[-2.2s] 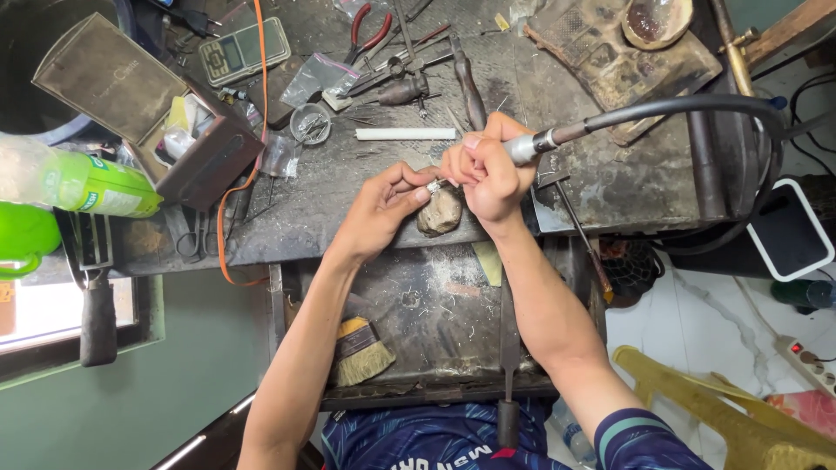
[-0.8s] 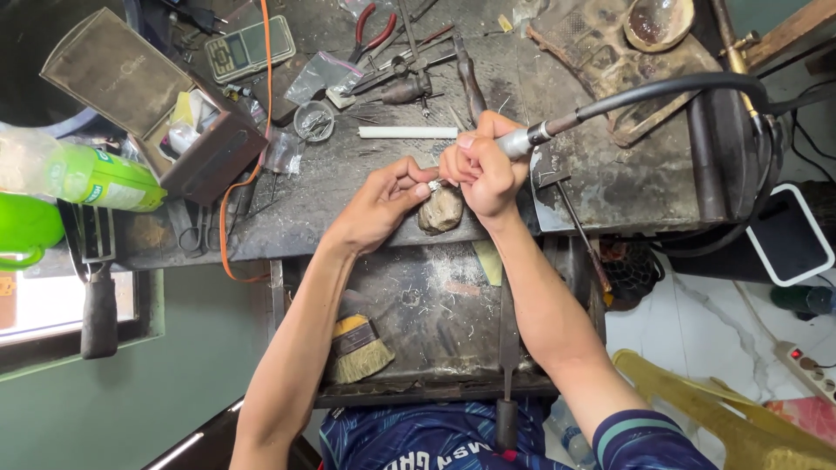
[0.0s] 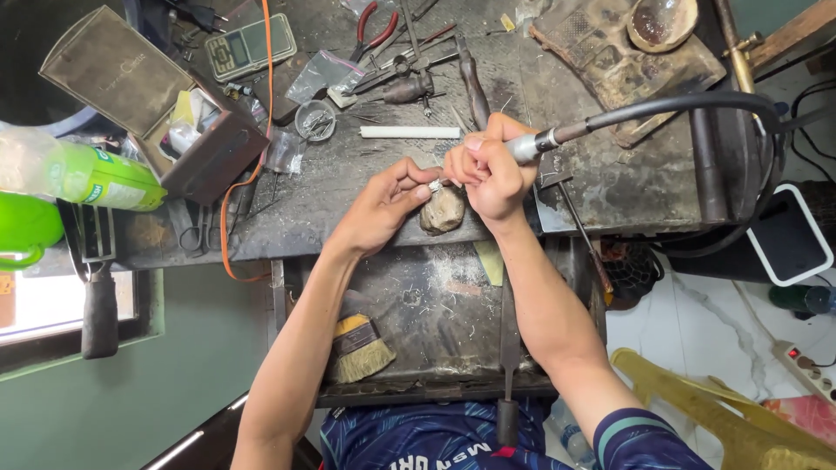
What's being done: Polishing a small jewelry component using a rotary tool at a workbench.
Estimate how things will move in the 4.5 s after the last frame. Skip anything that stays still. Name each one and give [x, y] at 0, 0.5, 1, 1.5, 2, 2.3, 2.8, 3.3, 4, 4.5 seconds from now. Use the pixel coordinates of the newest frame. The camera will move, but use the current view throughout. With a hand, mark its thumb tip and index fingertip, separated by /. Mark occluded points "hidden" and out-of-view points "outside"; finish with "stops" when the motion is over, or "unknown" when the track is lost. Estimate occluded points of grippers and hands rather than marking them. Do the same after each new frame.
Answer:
flex-shaft rotary tool handpiece: [526, 148] [527, 148] [518, 146] [524, 140] [519, 143] [519, 144] [523, 147] [517, 147] [558, 149] [572, 130]
right hand: [469, 141]/[488, 164] [468, 141]/[488, 164] [460, 144]/[482, 166] [467, 138]/[488, 159] [464, 141]/[485, 162] [462, 146]/[486, 165] [464, 146]/[487, 167] [459, 146]/[484, 167] [503, 141]/[519, 161] [540, 95]/[544, 131]

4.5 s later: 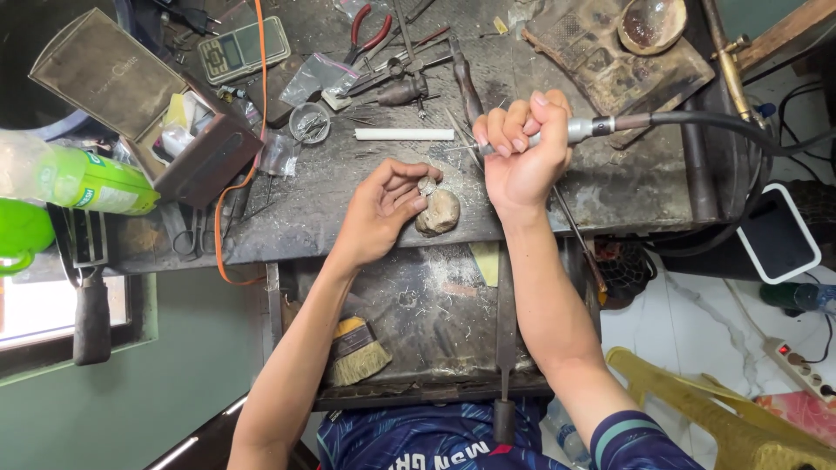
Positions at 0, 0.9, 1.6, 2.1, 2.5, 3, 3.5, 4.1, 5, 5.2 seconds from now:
flex-shaft rotary tool handpiece: [564, 132] [541, 119] [541, 117] [542, 117] [545, 116] [543, 118] [562, 137] [538, 139] [533, 136] [531, 139]
left hand: [427, 201]/[425, 172] [415, 183]/[429, 174] [406, 172]/[426, 162] [423, 185]/[424, 160] [431, 199]/[430, 176] [433, 200]/[433, 179] [430, 197]/[431, 178] [428, 204]/[429, 190] [423, 194]/[427, 182] [423, 197]/[426, 182]
right hand: [532, 97]/[537, 133] [518, 80]/[509, 115] [517, 78]/[510, 114] [519, 79]/[510, 114] [526, 78]/[515, 113] [526, 77]/[511, 112] [543, 92]/[532, 134] [486, 122]/[503, 154] [479, 124]/[496, 153] [476, 129]/[496, 156]

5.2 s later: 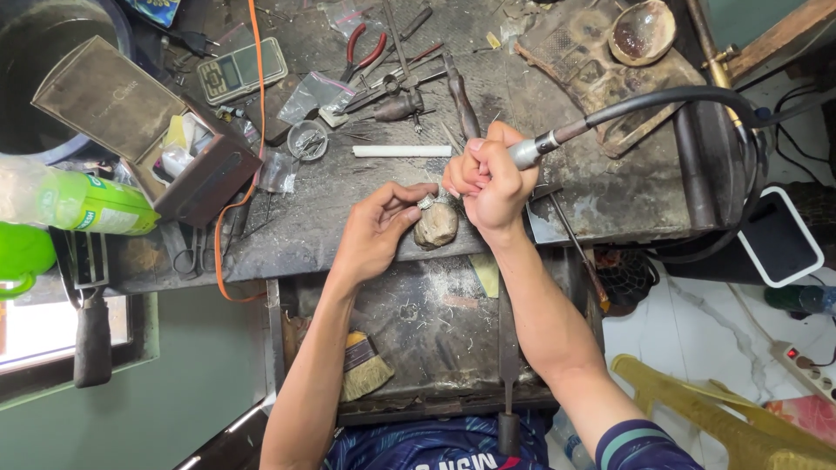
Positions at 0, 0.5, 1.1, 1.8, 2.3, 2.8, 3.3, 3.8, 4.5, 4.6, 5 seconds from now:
right hand: [470, 145]/[491, 170] [465, 149]/[486, 174] [468, 148]/[489, 173] [467, 150]/[488, 175] [468, 149]/[489, 174] [468, 149]/[489, 174] [468, 149]/[490, 175] [459, 157]/[482, 178] stops

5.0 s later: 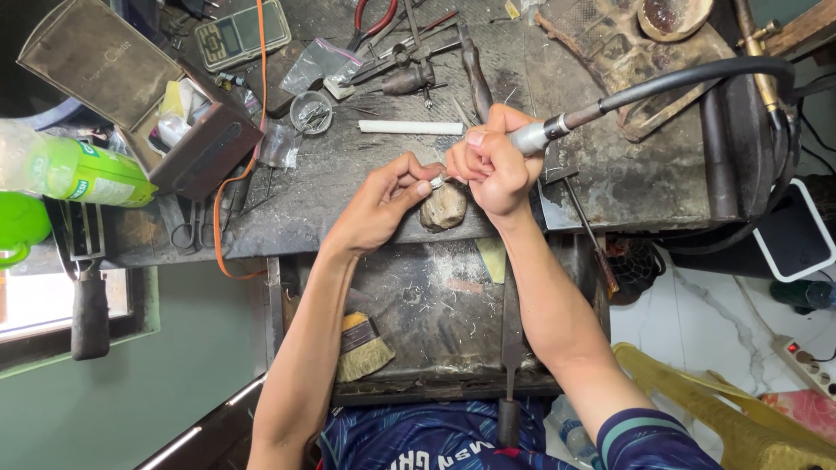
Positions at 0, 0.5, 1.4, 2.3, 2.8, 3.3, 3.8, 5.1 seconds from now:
flex-shaft rotary tool handpiece: [530, 137] [532, 135] [569, 120] [556, 112] [556, 110] [561, 132] [544, 137] [529, 143]
right hand: [470, 135]/[494, 157] [471, 133]/[496, 155] [523, 93]/[533, 128] [541, 66]/[526, 103] [539, 64]/[525, 103] [510, 114]/[524, 146] [484, 124]/[505, 152] [467, 144]/[496, 163]

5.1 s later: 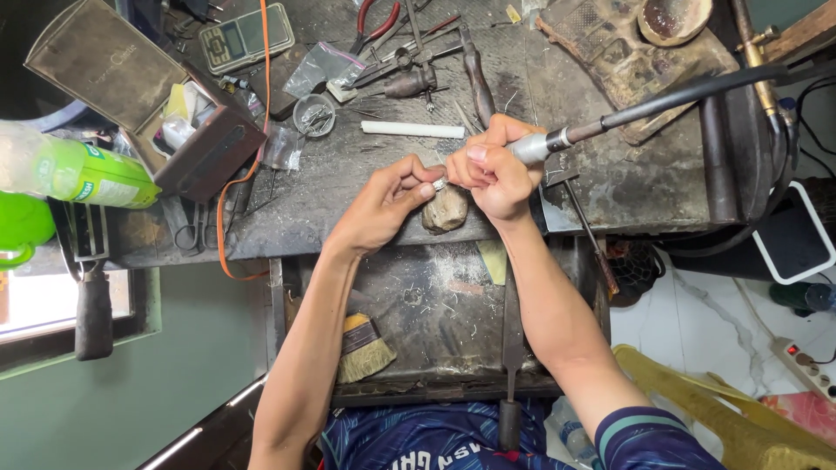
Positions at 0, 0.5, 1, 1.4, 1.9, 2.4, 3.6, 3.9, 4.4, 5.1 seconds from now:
flex-shaft rotary tool handpiece: [530, 148] [529, 148] [530, 151] [550, 145] [555, 121] [558, 122] [543, 144] [542, 146] [539, 150] [532, 142]
right hand: [469, 148]/[497, 167] [469, 148]/[497, 167] [470, 151]/[497, 170] [493, 136]/[513, 158] [522, 82]/[522, 118] [531, 84]/[528, 115] [485, 133]/[505, 159] [486, 133]/[504, 159] [481, 140]/[501, 165] [471, 148]/[500, 164]

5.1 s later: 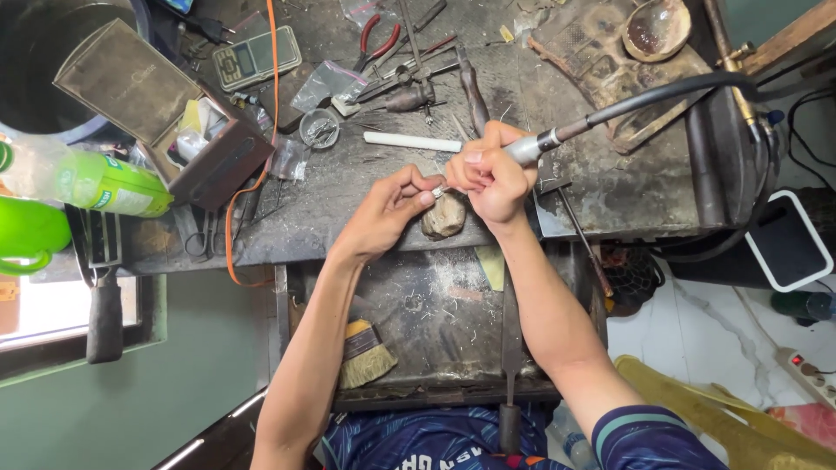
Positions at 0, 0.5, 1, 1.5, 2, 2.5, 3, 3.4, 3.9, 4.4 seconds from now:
flex-shaft rotary tool handpiece: [524, 150] [523, 150] [525, 150] [532, 152] [528, 152] [524, 156] [530, 156] [552, 134] [551, 125] [550, 127]
right hand: [467, 156]/[495, 171] [468, 159]/[497, 171] [467, 159]/[497, 171] [477, 156]/[500, 171] [473, 159]/[498, 173] [468, 166]/[497, 177] [473, 162]/[499, 177] [508, 112]/[515, 142] [531, 87]/[520, 122] [535, 84]/[522, 122]

